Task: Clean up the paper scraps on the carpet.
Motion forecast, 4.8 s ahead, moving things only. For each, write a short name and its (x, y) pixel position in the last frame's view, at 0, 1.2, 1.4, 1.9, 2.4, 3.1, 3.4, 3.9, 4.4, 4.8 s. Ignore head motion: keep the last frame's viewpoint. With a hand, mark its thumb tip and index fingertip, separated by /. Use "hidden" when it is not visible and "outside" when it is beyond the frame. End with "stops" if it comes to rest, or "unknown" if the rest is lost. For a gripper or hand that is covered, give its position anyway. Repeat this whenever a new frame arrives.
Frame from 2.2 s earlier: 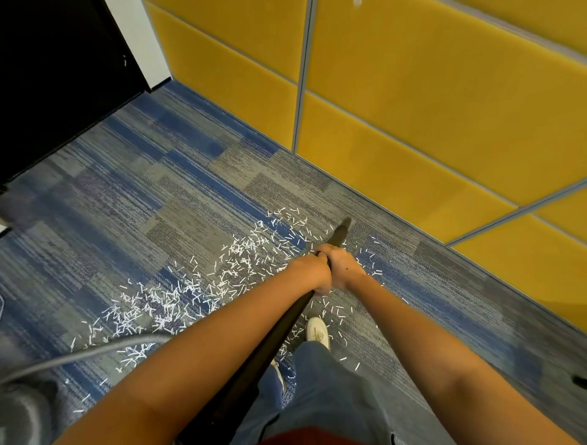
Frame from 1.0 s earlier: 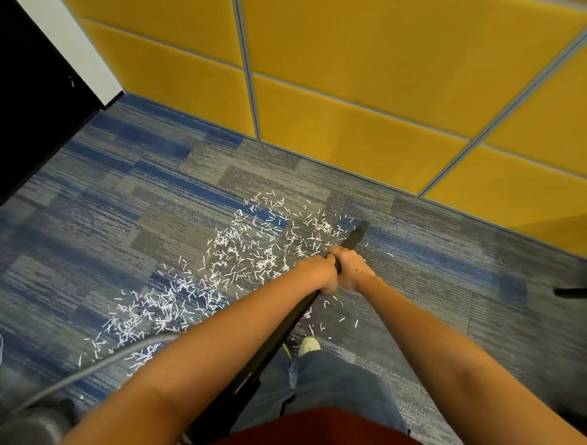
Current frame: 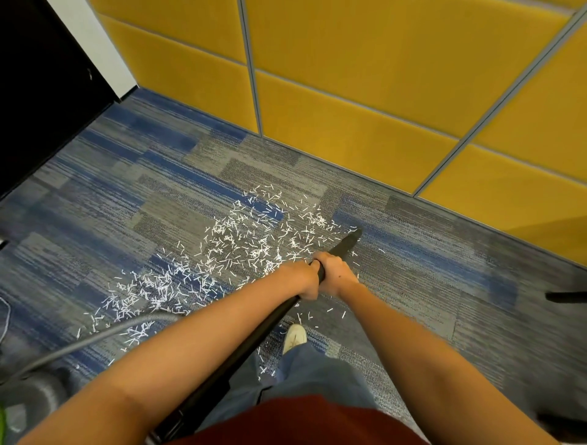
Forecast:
black vacuum wand with nozzle: (284, 307) (209, 312) (228, 315) (269, 324) (269, 319) (201, 301) (173, 297) (194, 281) (204, 268) (200, 269)
left hand: (306, 291)/(310, 262) (220, 292)/(227, 266) (243, 296)/(251, 274) (288, 305)/(307, 273) (291, 294)/(310, 262) (217, 279)/(217, 248) (178, 269)/(187, 242) (199, 247)/(211, 213) (207, 240)/(215, 223) (208, 244)/(212, 229)
right hand: (315, 280)/(312, 269) (242, 279)/(238, 269) (265, 284)/(261, 274) (307, 300)/(307, 282) (310, 290)/(307, 274) (229, 264)/(226, 253) (205, 258)/(200, 249) (228, 243)/(221, 230) (236, 236)/(231, 227) (231, 240)/(226, 231)

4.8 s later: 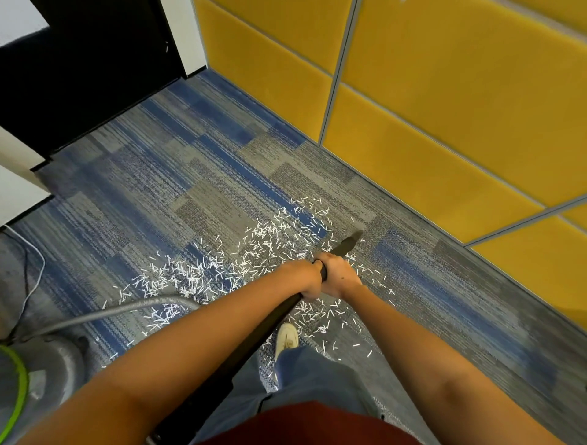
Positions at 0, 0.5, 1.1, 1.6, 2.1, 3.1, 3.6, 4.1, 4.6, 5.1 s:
black vacuum wand with nozzle: (284, 309) (259, 311) (258, 291) (241, 309) (266, 294) (231, 280) (208, 281) (223, 286) (248, 294) (221, 296)
left hand: (306, 290)/(306, 269) (282, 294)/(293, 257) (272, 265)/(288, 231) (257, 286)/(279, 250) (283, 269)/(300, 233) (241, 252)/(249, 216) (218, 250)/(222, 226) (229, 252)/(236, 217) (258, 265)/(268, 230) (233, 266)/(243, 234)
right hand: (316, 279)/(311, 268) (298, 281)/(294, 268) (291, 257)/(285, 247) (274, 277)/(274, 263) (299, 261)/(294, 246) (257, 242)/(248, 231) (236, 245)/(229, 234) (243, 245)/(236, 231) (274, 255)/(270, 245) (252, 257)/(245, 248)

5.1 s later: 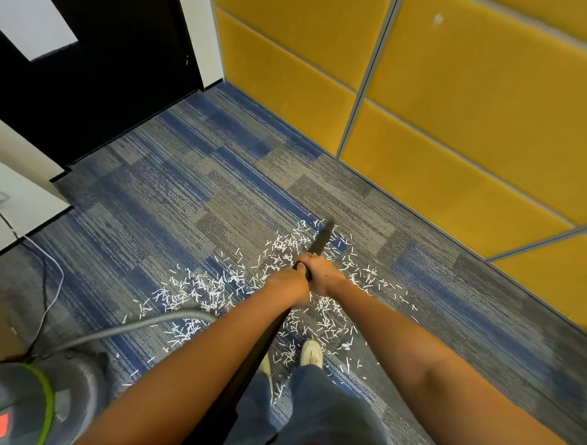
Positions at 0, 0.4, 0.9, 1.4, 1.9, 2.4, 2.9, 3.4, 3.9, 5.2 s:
black vacuum wand with nozzle: (277, 323) (248, 324) (263, 340) (234, 348) (232, 349) (275, 339) (281, 306) (289, 317) (292, 341) (307, 286)
left hand: (294, 294)/(299, 259) (259, 296)/(261, 266) (274, 308)/(283, 268) (246, 315)/(253, 274) (241, 318)/(247, 275) (290, 315)/(301, 271) (294, 278)/(297, 244) (302, 289)/(310, 251) (306, 322)/(321, 280) (324, 261)/(330, 225)
right hand: (303, 280)/(295, 271) (271, 279)/(263, 271) (289, 291)/(280, 280) (260, 297)/(253, 286) (256, 300)/(247, 288) (303, 299)/(298, 285) (303, 266)/(292, 256) (311, 276)/(303, 265) (321, 305)/(315, 294) (328, 253)/(322, 240)

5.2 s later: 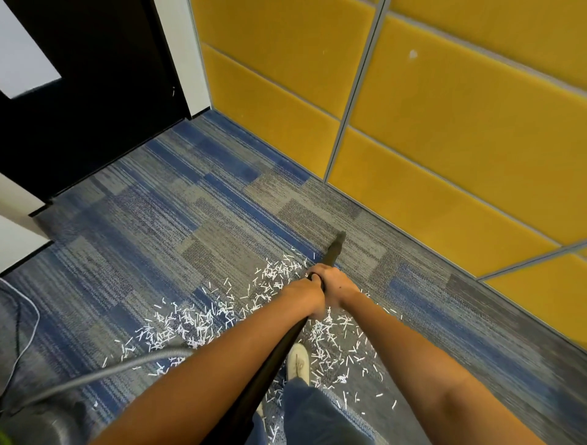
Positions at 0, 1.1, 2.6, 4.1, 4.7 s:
black vacuum wand with nozzle: (293, 334) (247, 361) (204, 425) (263, 383) (308, 327)
left hand: (308, 309)/(314, 267) (259, 336)/(262, 295) (211, 402)/(216, 353) (274, 360)/(276, 322) (327, 295)/(334, 253)
right hand: (314, 294)/(308, 280) (268, 318)/(262, 304) (230, 366)/(225, 358) (275, 345)/(274, 318) (327, 279)/(321, 261)

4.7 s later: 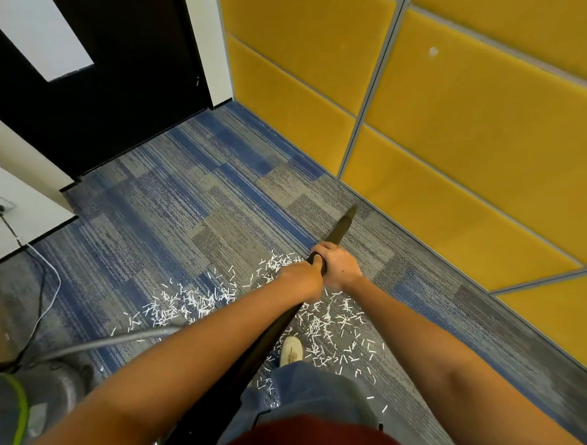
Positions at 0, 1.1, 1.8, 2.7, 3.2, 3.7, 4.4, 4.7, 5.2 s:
black vacuum wand with nozzle: (287, 317) (273, 323) (217, 399) outside outside outside outside outside outside
left hand: (306, 287)/(319, 248) (291, 298)/(303, 263) (236, 384)/(260, 340) outside/(316, 408) outside outside outside outside outside
right hand: (313, 272)/(309, 255) (301, 289)/(296, 276) (257, 359)/(264, 335) (308, 424)/(312, 394) outside/(349, 432) outside outside outside outside

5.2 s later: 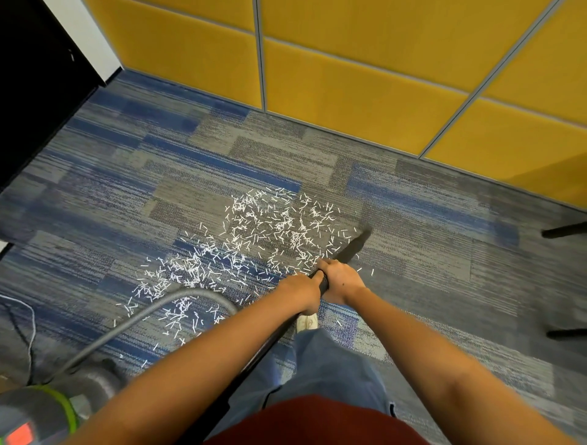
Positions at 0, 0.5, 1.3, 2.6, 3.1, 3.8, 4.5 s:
black vacuum wand with nozzle: (287, 323) (252, 347) (233, 357) (217, 404) (213, 413) (182, 421) (203, 420)
left hand: (304, 301)/(320, 267) (272, 327)/(283, 284) (250, 362)/(275, 331) (237, 402)/(262, 355) (231, 418)/(261, 369) (201, 417)/(222, 367) (226, 424)/(246, 369)
right hand: (318, 286)/(319, 273) (284, 301)/(284, 290) (282, 334)/(286, 323) (272, 363)/(271, 349) (271, 374)/(270, 360) (237, 367)/(235, 358) (259, 373)/(258, 360)

